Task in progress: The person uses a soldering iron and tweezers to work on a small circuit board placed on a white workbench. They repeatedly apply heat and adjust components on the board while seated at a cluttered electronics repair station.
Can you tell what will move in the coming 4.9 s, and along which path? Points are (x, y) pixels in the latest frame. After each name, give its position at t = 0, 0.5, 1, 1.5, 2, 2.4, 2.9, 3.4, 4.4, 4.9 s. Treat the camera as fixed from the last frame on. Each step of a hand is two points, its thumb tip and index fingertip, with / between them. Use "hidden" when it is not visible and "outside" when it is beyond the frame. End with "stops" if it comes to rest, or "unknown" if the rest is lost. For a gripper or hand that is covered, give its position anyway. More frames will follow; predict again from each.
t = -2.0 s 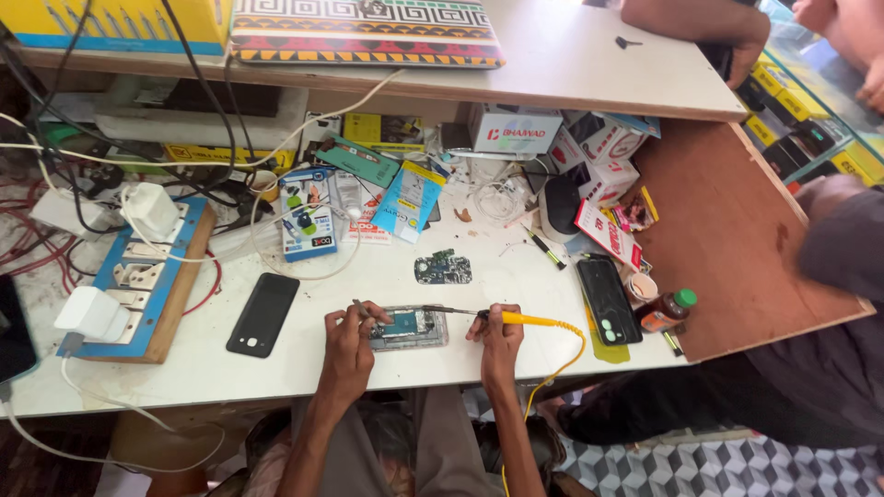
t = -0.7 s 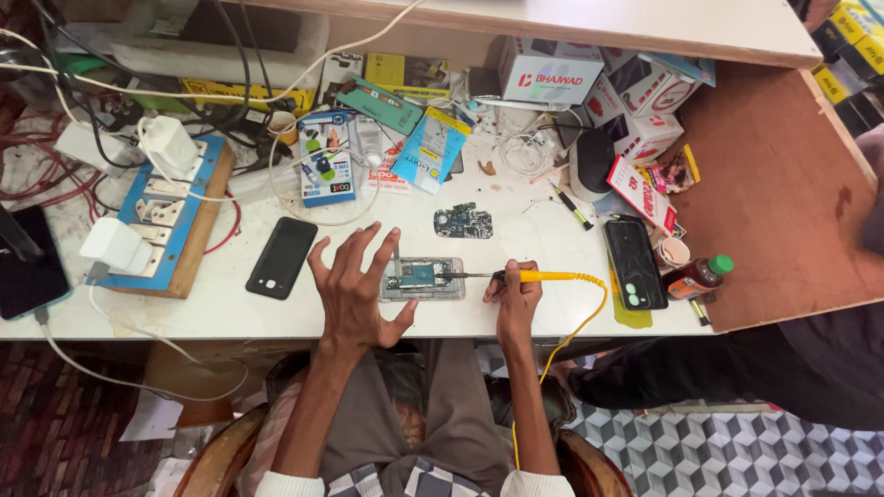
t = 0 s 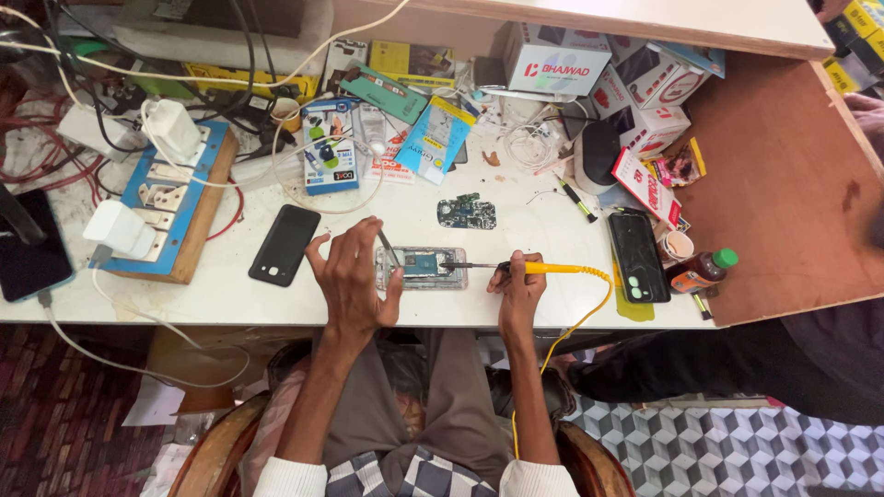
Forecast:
yellow soldering iron: (532, 268) (529, 268) (530, 268) (524, 268) (517, 267) (513, 267) (516, 266) (523, 267) stops
metal tweezers: (389, 250) (406, 255) (403, 258) (409, 271) (411, 262) (411, 263) (404, 262) (401, 254) stops
left hand: (396, 269)/(377, 222) (408, 254)/(416, 253) (398, 261)/(405, 267) (398, 265)/(414, 248) (408, 260)/(420, 247) (404, 263)/(418, 248) (401, 259)/(411, 259) (403, 253)/(412, 259) stops
right hand: (519, 252)/(513, 265) (517, 253)/(512, 266) (517, 254)/(515, 267) (510, 253)/(511, 265) (504, 253)/(506, 263) (499, 255)/(502, 264) (497, 252)/(505, 261) (508, 250)/(515, 264) stops

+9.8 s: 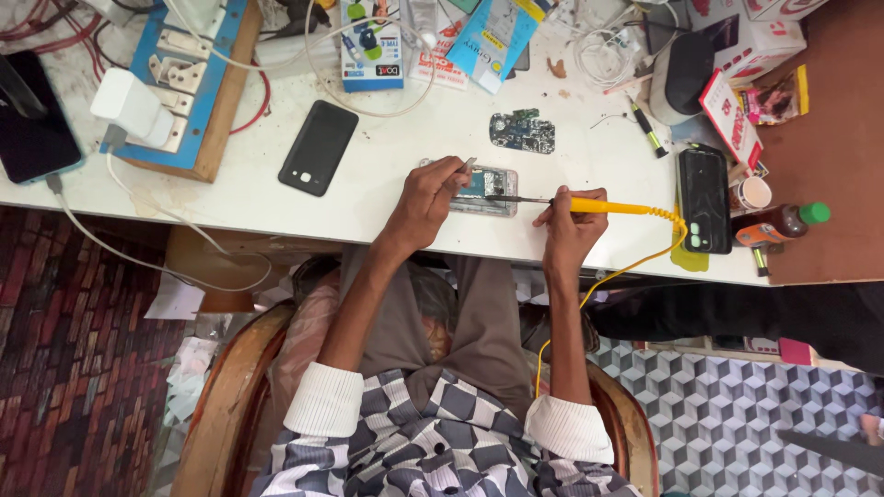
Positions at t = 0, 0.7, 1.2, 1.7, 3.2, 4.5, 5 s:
yellow soldering iron: (579, 204) (584, 209) (583, 210) (582, 213) (592, 212) stops
metal tweezers: (463, 167) (465, 162) (459, 174) (460, 176) (465, 179) (463, 185) (457, 175)
right hand: (564, 186)/(572, 200) (570, 191)/(575, 205) (570, 190)/(575, 203) (569, 195)/(577, 207) (579, 191)/(578, 201) (589, 195)/(586, 196) (586, 197)/(580, 196)

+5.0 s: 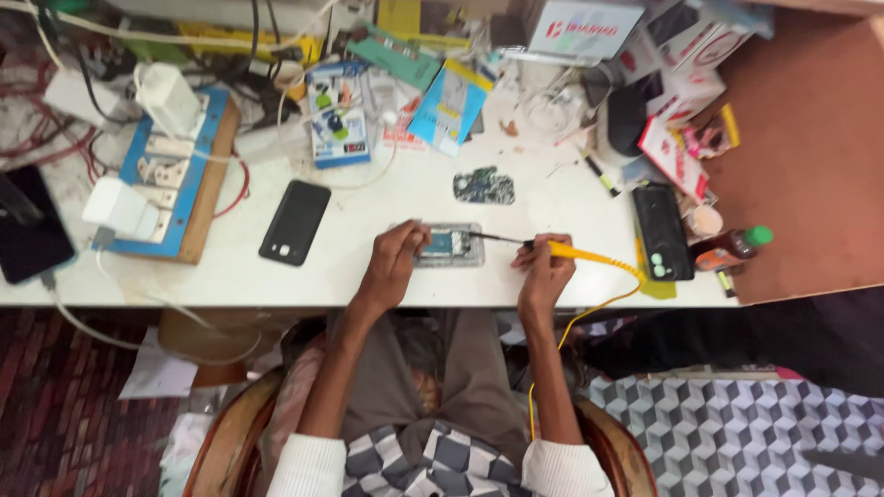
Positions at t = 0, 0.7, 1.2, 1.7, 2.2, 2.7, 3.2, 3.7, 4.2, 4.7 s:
right hand: (544, 240)/(539, 240) (541, 235)/(536, 240) (535, 236)/(534, 244) (531, 236)/(529, 243) (528, 239)/(525, 244) (535, 232)/(528, 239) stops

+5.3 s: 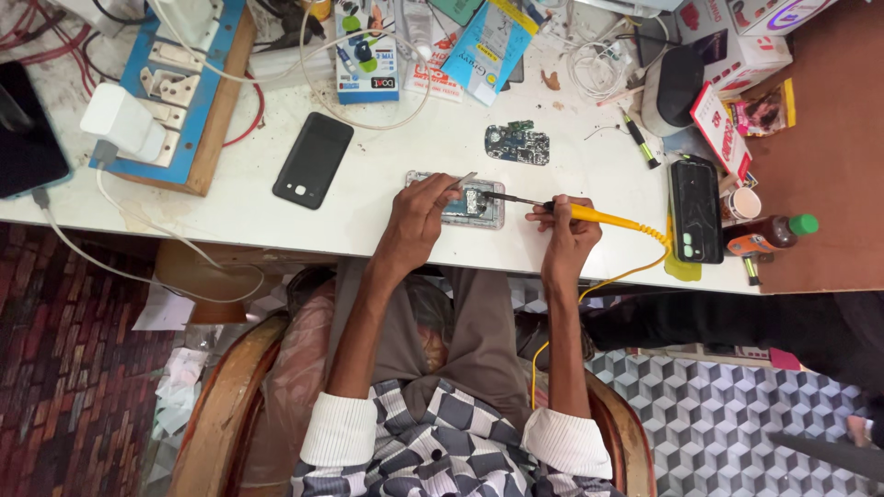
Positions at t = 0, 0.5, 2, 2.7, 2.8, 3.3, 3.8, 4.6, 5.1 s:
yellow soldering iron: (579, 211) (584, 220) (599, 223) (611, 222) (607, 226) (602, 222) (600, 217) (581, 215) (587, 212)
metal tweezers: (461, 181) (456, 189) (424, 198) (425, 194) (423, 194) (428, 194) (431, 190) (422, 180) (426, 175)
left hand: (451, 191)/(457, 186) (447, 198)/(452, 199) (428, 203)/(441, 197) (430, 201)/(442, 195) (431, 200)/(441, 196) (435, 201)/(445, 195) (436, 195)/(451, 188) (430, 185)/(442, 183) (435, 179)/(446, 180)
right hand: (563, 199)/(555, 206) (570, 209)/(562, 207) (590, 211)/(577, 212) (600, 211)/(593, 204) (597, 212)/(586, 212) (587, 211)/(586, 203) (587, 205)/(578, 206) (565, 201)/(560, 207) (573, 197)/(565, 206)

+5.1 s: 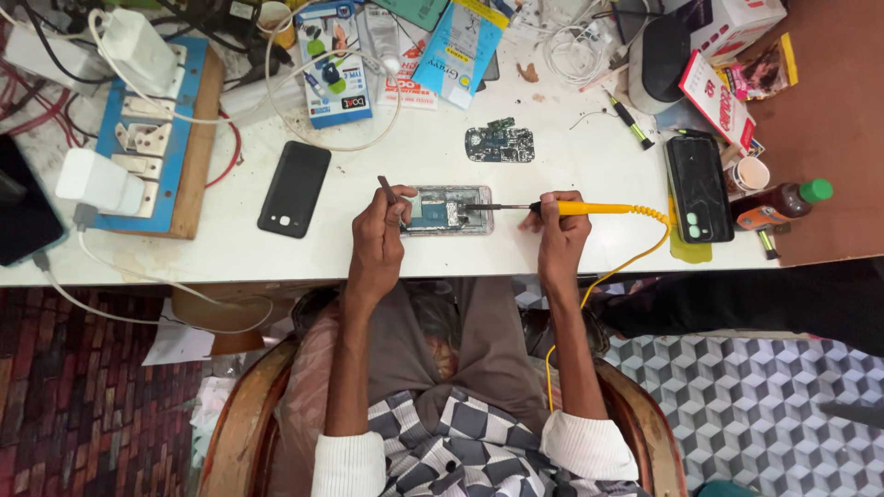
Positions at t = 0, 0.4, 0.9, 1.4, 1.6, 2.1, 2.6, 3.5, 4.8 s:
metal tweezers: (389, 195) (385, 190) (382, 189) (383, 189) (386, 192) (388, 190) (392, 193) (399, 194) (408, 194)

